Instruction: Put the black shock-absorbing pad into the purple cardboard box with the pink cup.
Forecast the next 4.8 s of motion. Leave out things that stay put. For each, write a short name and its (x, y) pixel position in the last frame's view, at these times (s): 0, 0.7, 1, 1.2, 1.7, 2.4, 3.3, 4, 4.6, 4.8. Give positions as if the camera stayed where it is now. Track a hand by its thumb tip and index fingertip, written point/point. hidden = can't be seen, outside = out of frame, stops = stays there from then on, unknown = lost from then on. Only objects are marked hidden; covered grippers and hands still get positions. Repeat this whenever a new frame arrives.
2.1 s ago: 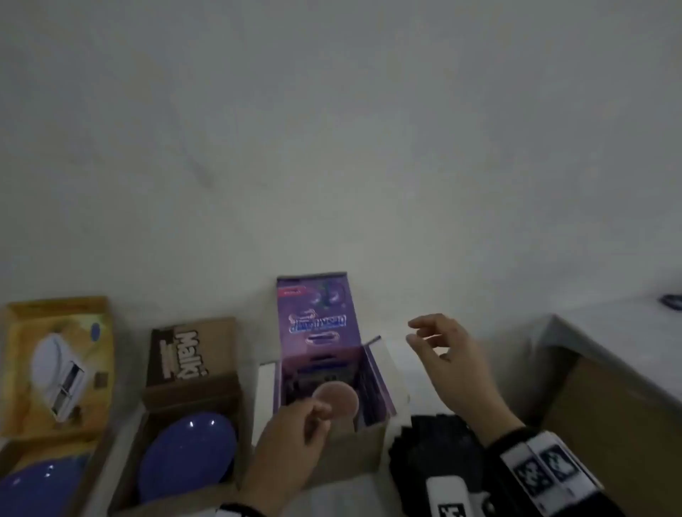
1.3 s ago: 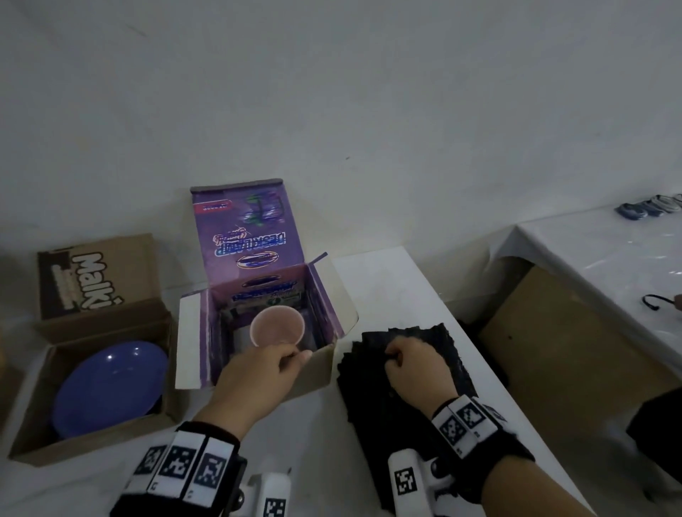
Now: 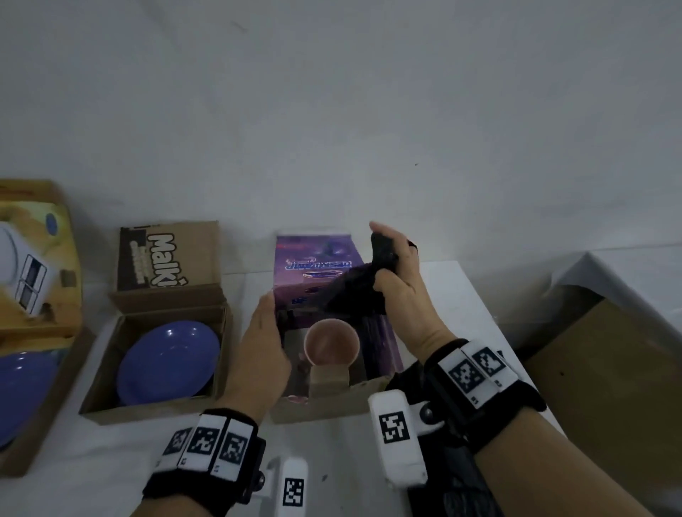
black foam pad: (360, 282) (359, 365) (349, 381) (350, 378) (343, 384) (334, 390) (348, 385) stops
black foam pad: (448, 469) (448, 469) (448, 469) (448, 469) (448, 469) (448, 469) (447, 395) (364, 287) (345, 311) (354, 314)
left hand: (275, 345)/(276, 290) (326, 412)/(295, 303) (335, 394)/(293, 300) (308, 329)/(277, 283) (278, 324)/(275, 283) (284, 328)/(277, 290) (290, 328)/(275, 294) (279, 325)/(275, 293) (282, 318)/(276, 294) (295, 335)/(279, 296)
right hand: (375, 276)/(369, 226) (365, 350)/(358, 337) (364, 348)/(359, 346) (357, 342)/(356, 340) (310, 384)/(334, 383) (354, 418)/(366, 413) (446, 370)/(462, 377) (356, 341)/(348, 312) (348, 323)/(342, 306) (340, 338)/(344, 321)

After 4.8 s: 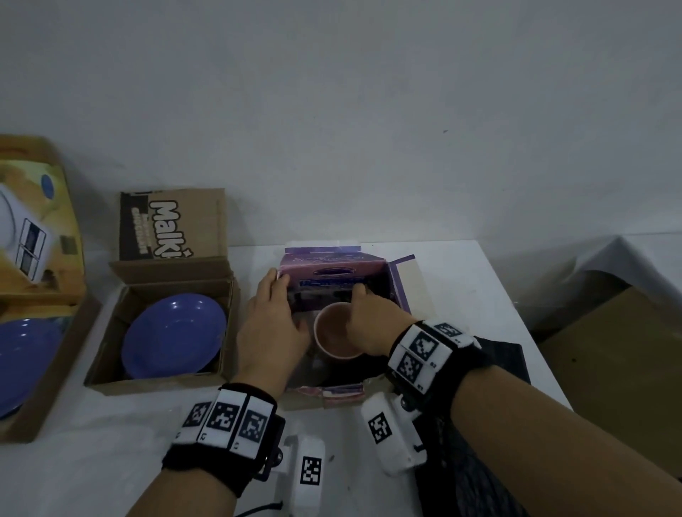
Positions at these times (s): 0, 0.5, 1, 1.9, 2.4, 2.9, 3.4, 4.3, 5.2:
black foam pad: (480, 410) (480, 410) (480, 410) (472, 408) (492, 252) (344, 334) (327, 373) (317, 375) (301, 369)
black bubble pad: hidden hidden hidden hidden hidden (527, 466) (527, 466) (527, 466) (487, 281)
left hand: (305, 314)/(288, 273) (315, 322)/(311, 299) (322, 323)/(323, 313) (314, 318)/(308, 277) (322, 293)/(306, 257) (277, 311)/(312, 288) (314, 355)/(310, 356) (331, 325)/(328, 327) (278, 289)/(284, 261)
right hand: (353, 319)/(356, 301) (326, 297)/(354, 289) (397, 304)/(407, 289) (452, 386)/(462, 373) (463, 257)/(459, 240) (394, 297)/(395, 283) (395, 323)/(396, 292) (449, 305)/(434, 310) (461, 288)/(464, 275)

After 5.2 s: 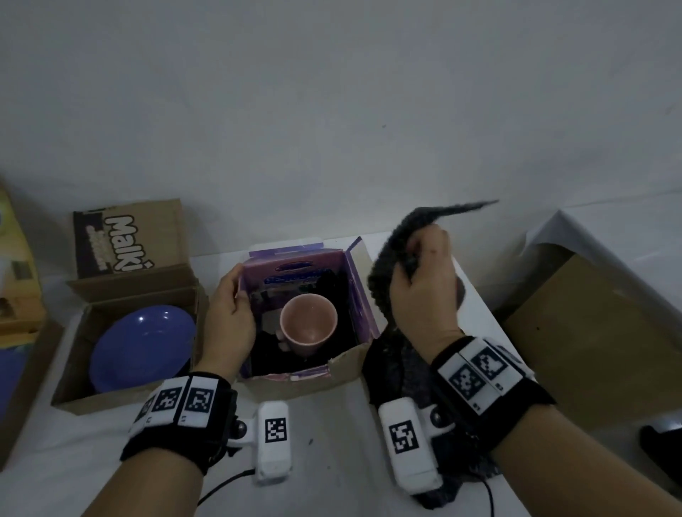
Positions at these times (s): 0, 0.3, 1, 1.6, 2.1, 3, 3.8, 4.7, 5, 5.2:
black bubble pad: (403, 245) (313, 253) (286, 268) (274, 281) (276, 283) (276, 297) (279, 303) stops
black bubble pad: (410, 384) (410, 384) (410, 384) (410, 384) (410, 384) (410, 384) (410, 384) (428, 374) (423, 367) (444, 299)
left hand: (242, 287)/(245, 261) (240, 289)/(247, 261) (250, 304)/(246, 262) (239, 281)/(245, 260) (242, 284)/(252, 263) (242, 286)/(251, 268) (243, 286)/(251, 270) (282, 312)/(253, 278) (276, 312)/(256, 281) (275, 312)/(258, 281)
right hand: (405, 264)/(406, 252) (301, 274)/(295, 254) (322, 289)/(340, 247) (264, 326)/(263, 313) (344, 288)/(358, 278) (262, 330)/(269, 318) (344, 282)/(344, 258) (425, 396)/(413, 343) (422, 337)/(431, 335) (448, 294)/(451, 283)

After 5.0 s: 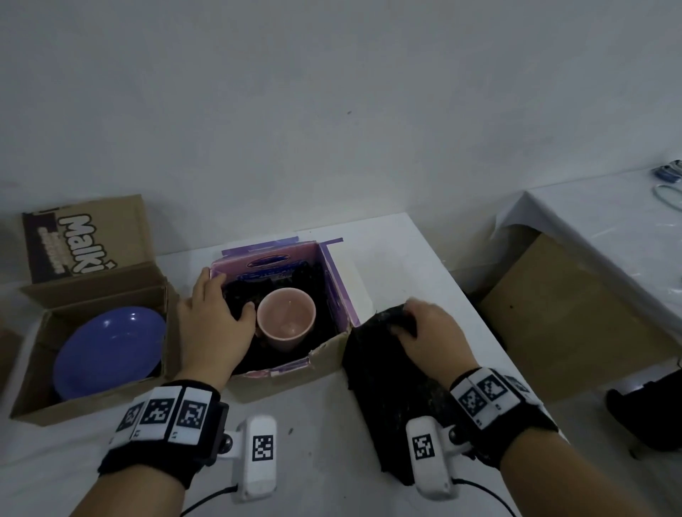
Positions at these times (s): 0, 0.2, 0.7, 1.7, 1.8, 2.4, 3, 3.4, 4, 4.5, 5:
purple cardboard box: (281, 316) (282, 317) (281, 316) (286, 317) (284, 316) (286, 319) (285, 319) (286, 320) (285, 320) (281, 329) (282, 316)
black bubble pad: (389, 346) (404, 278) (366, 251) (286, 358) (286, 356) (294, 357) (294, 357) (294, 357) (294, 357) hidden hidden
black bubble pad: hidden (385, 380) (385, 380) (385, 380) (385, 380) (385, 380) (385, 380) (410, 371) (358, 192) (267, 294) (282, 297)
left hand: (247, 305)/(226, 276) (246, 305)/(227, 275) (238, 304)/(227, 276) (223, 309)/(222, 267) (223, 310)/(222, 265) (222, 312)/(224, 267) (221, 311)/(225, 269) (221, 310)/(225, 268) (220, 275)/(233, 267) (237, 284)/(212, 266) (320, 342)/(326, 289)
right hand: (395, 320)/(404, 318) (417, 276)/(419, 264) (353, 254)/(361, 243) (295, 354)/(309, 355) (304, 346)/(313, 345) (342, 292)/(329, 287) (369, 369)/(387, 341) (369, 374)/(384, 352) (374, 247)/(368, 223) (349, 264)/(344, 247) (359, 279)/(357, 285)

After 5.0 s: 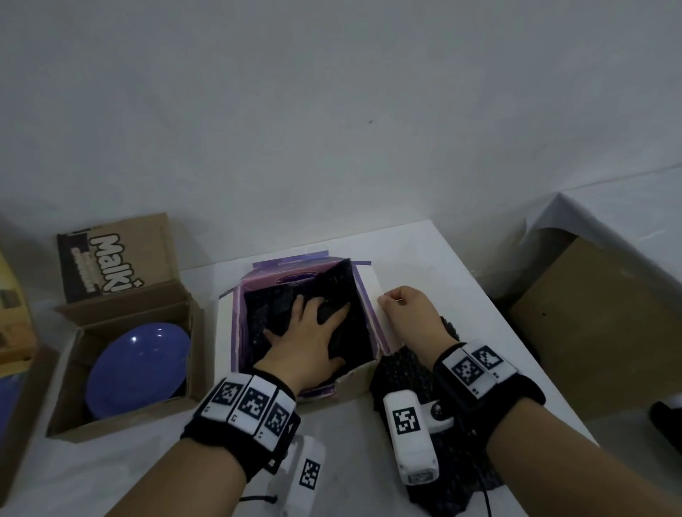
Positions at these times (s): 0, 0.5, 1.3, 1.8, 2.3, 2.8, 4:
black bubble pad: (304, 320) (310, 323) (308, 323) (308, 328) (315, 336) (307, 336) hidden
black bubble pad: (426, 400) (426, 400) (426, 400) (426, 400) (426, 400) (435, 384) (291, 322)
left hand: (343, 360)/(348, 305) (352, 320)/(344, 312) (355, 344)/(320, 288) (355, 319)/(321, 284) (327, 310)/(299, 287) (257, 314)/(244, 284) (238, 298)/(239, 280)
right hand: (382, 294)/(380, 300) (383, 294)/(381, 301) (381, 295)/(378, 302) (382, 295)/(379, 299) (397, 302)/(390, 322) (387, 390)/(396, 373) (266, 328)/(277, 318)

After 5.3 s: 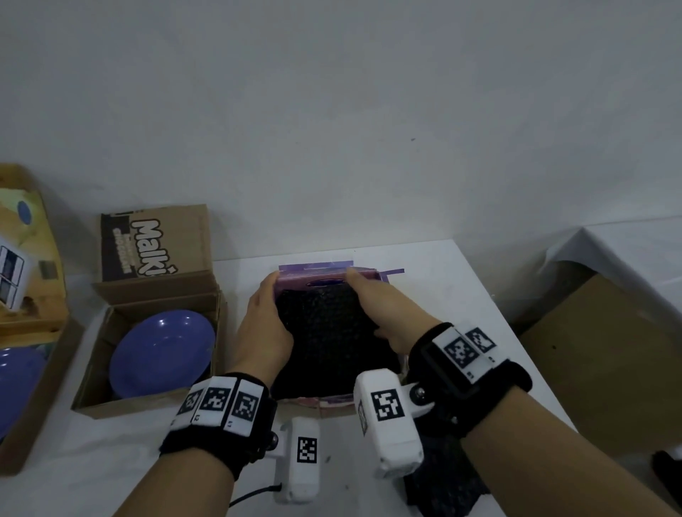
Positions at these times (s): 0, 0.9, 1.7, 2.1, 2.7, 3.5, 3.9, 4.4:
black foam pad: (442, 458) (442, 458) (442, 458) (442, 458) (442, 458) (439, 418) (414, 275) (368, 334)
left hand: (279, 323)/(282, 267) (275, 293)/(279, 270) (275, 293)/(277, 270) (275, 305)/(278, 271) (275, 319)/(274, 269) (279, 313)/(273, 271) (259, 286)/(273, 272) (357, 304)/(357, 281)
right hand: (344, 264)/(344, 291) (294, 362)/(293, 319) (322, 376)/(338, 307) (320, 385)/(316, 302) (419, 291)/(416, 292) (438, 380)/(436, 388) (392, 309)/(369, 282) (405, 286)/(388, 274)

